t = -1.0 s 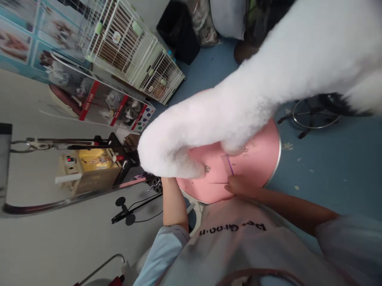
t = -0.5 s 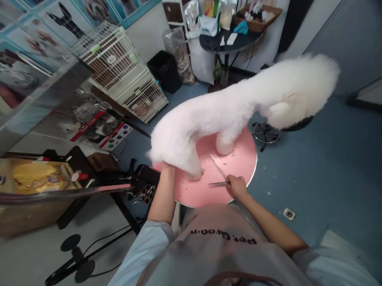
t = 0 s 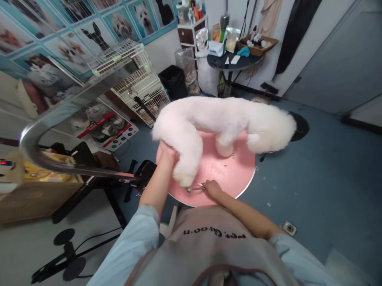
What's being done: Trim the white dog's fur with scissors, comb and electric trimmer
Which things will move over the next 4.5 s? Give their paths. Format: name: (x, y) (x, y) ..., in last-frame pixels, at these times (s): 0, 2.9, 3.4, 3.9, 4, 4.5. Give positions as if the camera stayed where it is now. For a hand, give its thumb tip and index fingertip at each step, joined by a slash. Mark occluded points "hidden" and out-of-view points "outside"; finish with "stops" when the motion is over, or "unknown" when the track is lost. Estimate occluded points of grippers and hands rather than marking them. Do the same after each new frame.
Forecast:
silver grooming scissors: (198, 188) (219, 185) (225, 190) (218, 191) (219, 192) hidden
purple grooming comb: hidden (208, 182) (217, 176) (208, 187) (207, 186) (224, 176)
right hand: (205, 189)/(204, 188) (209, 192)/(209, 194) (215, 190)/(214, 193) (211, 197)/(212, 201) (211, 199)/(212, 202) (218, 196)/(219, 196)

